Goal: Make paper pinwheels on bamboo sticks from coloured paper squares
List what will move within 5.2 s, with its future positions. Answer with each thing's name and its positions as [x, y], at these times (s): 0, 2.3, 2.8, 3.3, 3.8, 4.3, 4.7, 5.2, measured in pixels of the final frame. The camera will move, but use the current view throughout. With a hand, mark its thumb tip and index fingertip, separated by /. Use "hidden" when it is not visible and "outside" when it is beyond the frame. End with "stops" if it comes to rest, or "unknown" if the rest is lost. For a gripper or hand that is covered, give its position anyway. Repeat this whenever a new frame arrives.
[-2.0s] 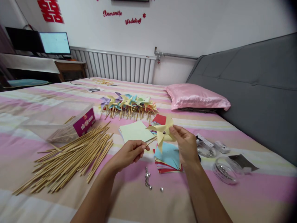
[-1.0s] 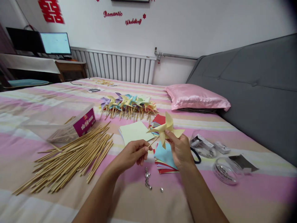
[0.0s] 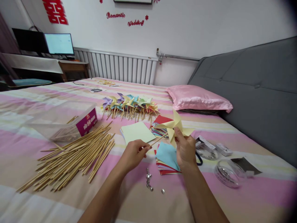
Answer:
yellow paper pinwheel on a bamboo stick: [175, 128] [115, 103] [117, 102] stops
left hand: [151, 147]/[152, 151] [116, 115]/[112, 116] [121, 112]/[117, 112] [120, 116]/[118, 116] [129, 115]/[126, 117] [140, 134]/[140, 133] [143, 136]/[143, 135] [146, 137]/[145, 137]
right hand: [176, 128]/[175, 127] [170, 129]/[168, 130] [168, 130]/[167, 131] [169, 130]/[168, 131] [175, 132]/[174, 132] [165, 165]/[164, 146] [165, 164]/[163, 149] [162, 163]/[163, 149]

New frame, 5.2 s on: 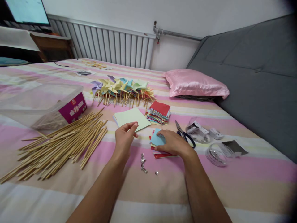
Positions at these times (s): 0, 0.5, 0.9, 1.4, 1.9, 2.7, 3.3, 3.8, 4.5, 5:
light blue paper square: [159, 138] [159, 138] [158, 138] [158, 139] [157, 138] [157, 138] [163, 136] [163, 117] [142, 122] [142, 122]
left hand: [139, 123]/[138, 124] [139, 123]/[138, 124] [140, 123]/[138, 125] [139, 123]/[138, 125] [139, 124]/[138, 125] [141, 124]/[139, 126] [141, 124]/[139, 126] [142, 121]/[149, 129] [136, 120]/[139, 117] [136, 122]/[137, 116]
right hand: [155, 148]/[157, 135] [154, 146]/[158, 134] [153, 148]/[157, 134] [157, 148]/[157, 134] [154, 148]/[156, 134] [153, 148]/[156, 134] [165, 132]/[162, 133] [170, 115]/[164, 113] [154, 131]/[147, 134] [156, 127]/[153, 120]

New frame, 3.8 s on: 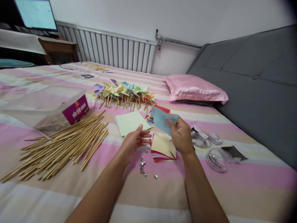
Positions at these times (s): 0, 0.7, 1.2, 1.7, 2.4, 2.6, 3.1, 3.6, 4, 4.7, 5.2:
light blue paper square: [164, 121] [143, 125] [143, 125] [147, 127] [146, 135] [146, 136] [147, 135] [147, 136] [147, 137] [146, 133] [148, 133]
left hand: [143, 124]/[150, 132] [137, 123]/[140, 120] [137, 124]/[138, 119] [135, 122]/[139, 122] [145, 131]/[145, 132] [146, 131]/[146, 133] [148, 133]/[147, 135] [149, 133]/[149, 136] [151, 136]/[151, 134] [149, 133]/[147, 130] [149, 133]/[149, 133]
right hand: [170, 119]/[165, 117] [154, 134]/[148, 137] [156, 130]/[154, 123] [157, 133]/[153, 132] [158, 142]/[150, 142] [154, 143]/[150, 143] [151, 139]/[152, 141] [151, 137]/[154, 140] [152, 137]/[156, 141] [150, 133]/[157, 114] [151, 133]/[156, 117]

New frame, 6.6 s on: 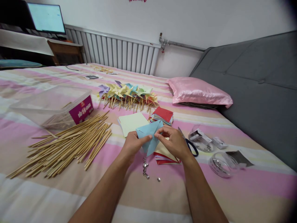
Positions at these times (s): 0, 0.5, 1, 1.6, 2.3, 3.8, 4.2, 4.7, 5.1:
light blue paper square: [150, 135] [146, 132] [147, 129] [151, 130] [148, 130] [152, 138] stops
left hand: [155, 136]/[153, 135] [147, 131]/[146, 128] [149, 130]/[147, 129] [150, 130]/[148, 130] [133, 119]/[145, 122] [153, 133]/[151, 138] [154, 136]/[153, 138] stops
right hand: [156, 134]/[156, 137] [160, 129]/[160, 122] [161, 125]/[162, 121] [160, 129]/[159, 130] [162, 134]/[156, 135] [156, 138]/[158, 143] [156, 137]/[160, 142] [155, 137]/[159, 142] [154, 138]/[156, 135]

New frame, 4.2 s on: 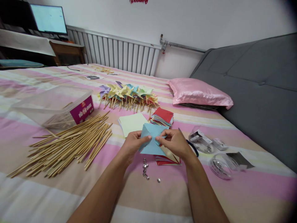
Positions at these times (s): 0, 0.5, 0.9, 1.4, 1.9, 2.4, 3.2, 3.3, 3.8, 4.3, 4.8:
light blue paper square: [153, 139] [153, 139] [152, 138] [152, 135] [151, 134] [144, 129] [146, 128] [146, 128] [148, 128] stops
left hand: [154, 137]/[153, 138] [156, 139]/[153, 137] [154, 137]/[151, 136] [155, 134]/[152, 132] [154, 135]/[152, 134] [144, 129]/[142, 126] [150, 130]/[148, 131] [150, 131]/[149, 131] [152, 132]/[149, 133] stops
right hand: [156, 138]/[160, 142] [156, 138]/[159, 143] [154, 138]/[156, 136] [156, 132]/[163, 116] [156, 132]/[165, 115] [155, 141]/[149, 134] [152, 132]/[153, 135] [152, 132]/[153, 135] [153, 132]/[155, 135] [152, 132]/[156, 133] [152, 130]/[153, 132]

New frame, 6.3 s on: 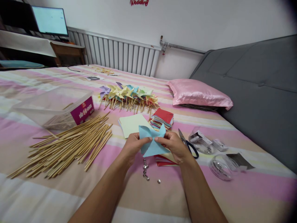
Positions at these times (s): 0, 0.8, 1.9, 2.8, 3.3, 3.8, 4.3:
light blue paper square: [153, 139] [144, 132] [145, 129] [146, 130] [149, 131] [154, 136] [153, 142]
left hand: [154, 138]/[153, 139] [144, 131]/[141, 131] [146, 130]/[145, 130] [149, 131]/[147, 131] [151, 131]/[149, 130] [154, 133]/[153, 135] [155, 141]/[151, 144]
right hand: [154, 139]/[154, 138] [163, 127]/[165, 123] [150, 134]/[151, 138] [150, 133]/[153, 136] [151, 131]/[151, 133] [156, 135]/[156, 135] [154, 141]/[152, 140]

